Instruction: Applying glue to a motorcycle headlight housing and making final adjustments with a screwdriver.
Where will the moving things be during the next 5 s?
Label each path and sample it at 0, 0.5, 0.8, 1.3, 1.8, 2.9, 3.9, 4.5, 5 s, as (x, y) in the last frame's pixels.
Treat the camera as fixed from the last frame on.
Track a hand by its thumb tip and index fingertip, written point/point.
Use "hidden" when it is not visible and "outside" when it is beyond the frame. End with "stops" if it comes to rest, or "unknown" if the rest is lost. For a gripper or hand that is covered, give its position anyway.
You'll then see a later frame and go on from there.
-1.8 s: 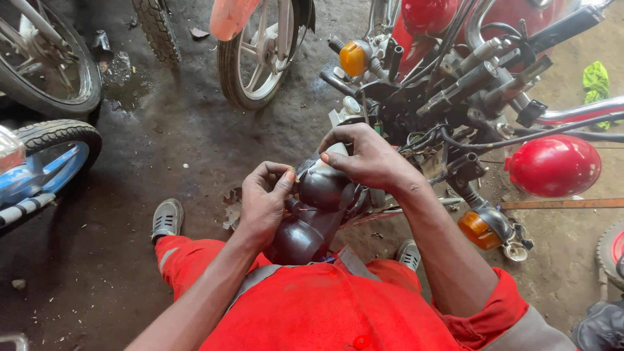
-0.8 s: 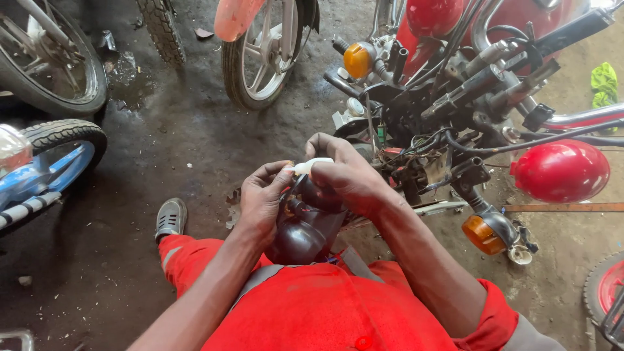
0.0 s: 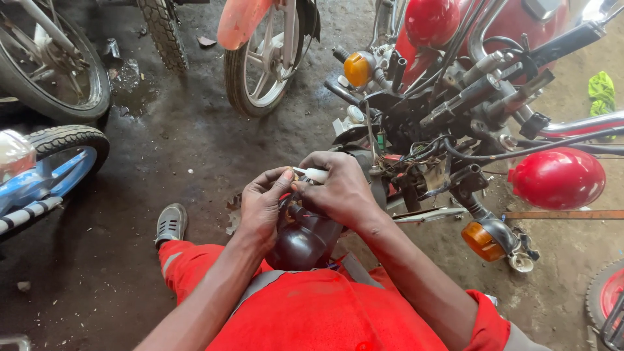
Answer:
small white glue bottle: (314, 175) (339, 161) (328, 161) (315, 158) (318, 152) (320, 158) (323, 154) (324, 154) (337, 152)
left hand: (294, 171)/(293, 168) (299, 173)/(296, 169) (303, 176)/(299, 172) stops
right hand: (294, 185)/(296, 174) (327, 172)/(318, 169) (323, 174)/(320, 173) (318, 175)/(316, 174) (318, 170)/(310, 167) (321, 175)/(313, 179) (323, 171)/(315, 176) (325, 171)/(313, 176) (331, 160)/(338, 153)

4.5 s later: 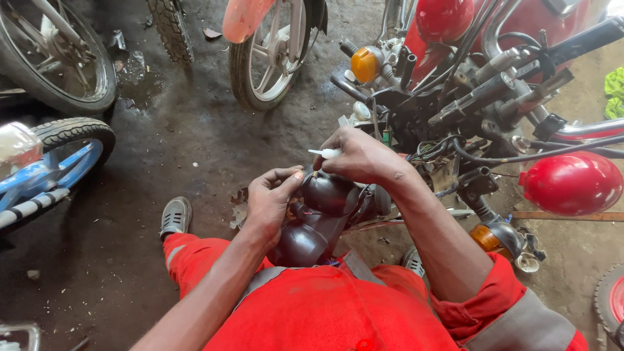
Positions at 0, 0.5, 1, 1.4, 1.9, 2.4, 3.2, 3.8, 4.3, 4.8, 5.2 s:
small white glue bottle: (329, 153) (342, 151) (339, 163) (337, 162) (336, 162) (337, 161) (316, 153) (293, 157) stops
grey-handled screwdriver: (376, 125) (376, 125) (376, 125) (376, 125) (376, 125) (376, 125) (376, 125) (376, 125) (379, 164) (395, 164) (398, 184)
left hand: (307, 175)/(306, 173) (307, 176)/(307, 172) (304, 175)/(303, 171) (306, 176)/(304, 172) (303, 175)/(302, 172) (305, 175)/(305, 171) (306, 172)/(303, 168) (296, 168)/(293, 168) (295, 167)/(292, 167) (297, 170)/(294, 170) (290, 172)/(287, 175)
right hand: (329, 171)/(317, 175) (335, 159)/(343, 151) (333, 168)/(328, 162) (331, 170)/(324, 162) (334, 169)/(324, 160) (329, 170)/(325, 159) (312, 161)/(315, 146) (350, 166)/(350, 167) (371, 204)/(372, 184) (376, 189)/(379, 166) (390, 218)/(388, 202)

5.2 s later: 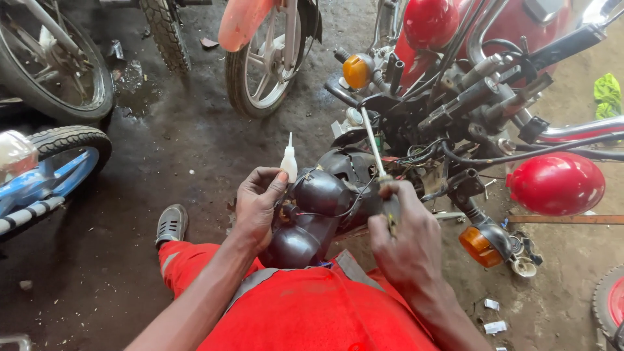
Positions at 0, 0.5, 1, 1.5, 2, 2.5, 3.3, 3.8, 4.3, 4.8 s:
grey-handled screwdriver: (385, 180) (403, 151) (364, 129) (355, 131) (349, 133) (371, 119) (358, 136) (322, 89) (315, 92) (303, 94)
right hand: (383, 218)/(381, 202) (392, 119)/(400, 131) (338, 127)/(365, 128) (335, 141)/(338, 151) (331, 144)/(335, 154) (354, 127)/(351, 139) (345, 142)/(343, 154) (312, 96)/(314, 121) (310, 96)/(312, 112) (299, 98)/(301, 112)

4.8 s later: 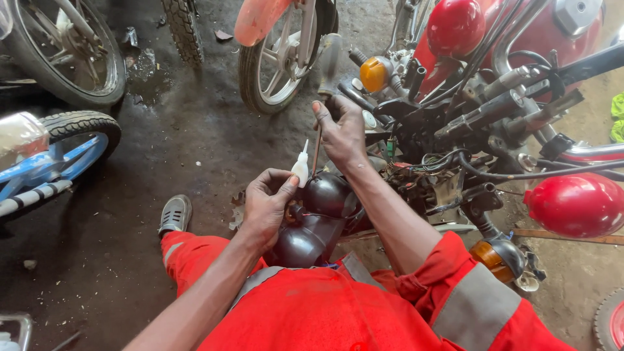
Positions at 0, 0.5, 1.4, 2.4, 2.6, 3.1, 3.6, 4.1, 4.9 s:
grey-handled screwdriver: (325, 98) (330, 103) (377, 220) (392, 191) (390, 192) (388, 190) (393, 187) (388, 188) (386, 180)
right hand: (314, 99)/(315, 113) (326, 105)/(321, 118) (329, 201)/(341, 212) (340, 173)/(354, 183) (339, 173)/(352, 185) (335, 174)/(346, 181) (337, 167)/(352, 175) (333, 174)/(347, 181) (331, 169)/(344, 175)

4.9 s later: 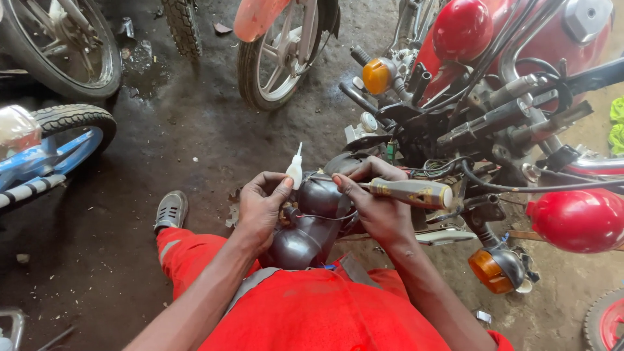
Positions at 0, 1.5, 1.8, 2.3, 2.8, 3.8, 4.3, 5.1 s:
small white glue bottle: (294, 170) (296, 168) (296, 169) (296, 168) (297, 168) (331, 160) (332, 176) (333, 172)
grey-handled screwdriver: (386, 188) (390, 171) (386, 175) (390, 173) (385, 179) (362, 150) (356, 159) (356, 155)
right hand: (330, 176)/(343, 182) (334, 164)/(348, 169) (334, 164)/(346, 171) (329, 162)/(344, 169) (326, 171)/(341, 177) (336, 173)/(339, 169) (334, 175)/(336, 175) (337, 170)/(336, 171)

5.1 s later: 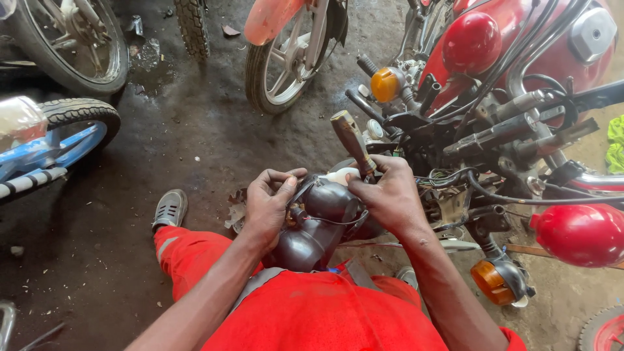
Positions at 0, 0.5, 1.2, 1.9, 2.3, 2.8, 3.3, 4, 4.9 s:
small white glue bottle: (340, 176) (340, 176) (341, 174) (326, 166) (297, 170) (301, 170) (328, 173) (339, 172) (382, 166)
grey-handled screwdriver: (364, 161) (363, 161) (367, 158) (364, 160) (321, 167) (323, 168) (345, 171) (356, 173) (407, 166)
black twin-dome headlight housing: (315, 223) (315, 224) (315, 224) (315, 223) (311, 230) (313, 231) (314, 227) (315, 225) (336, 226)
left hand: (296, 178)/(293, 179) (299, 179)/(296, 180) (295, 178)/(291, 179) (302, 183)/(299, 181) (297, 181)/(293, 179) (298, 181)/(295, 181) (294, 185)/(288, 188) (284, 216)/(280, 216) (323, 197)/(319, 194)
right hand: (345, 174)/(344, 175) (343, 174)/(341, 172) (345, 173)/(344, 172) (335, 171)/(342, 168) (299, 189)/(302, 187) (296, 188)/(305, 189) (327, 182)/(331, 184) (340, 181)/(342, 183) (381, 171)/(383, 173)

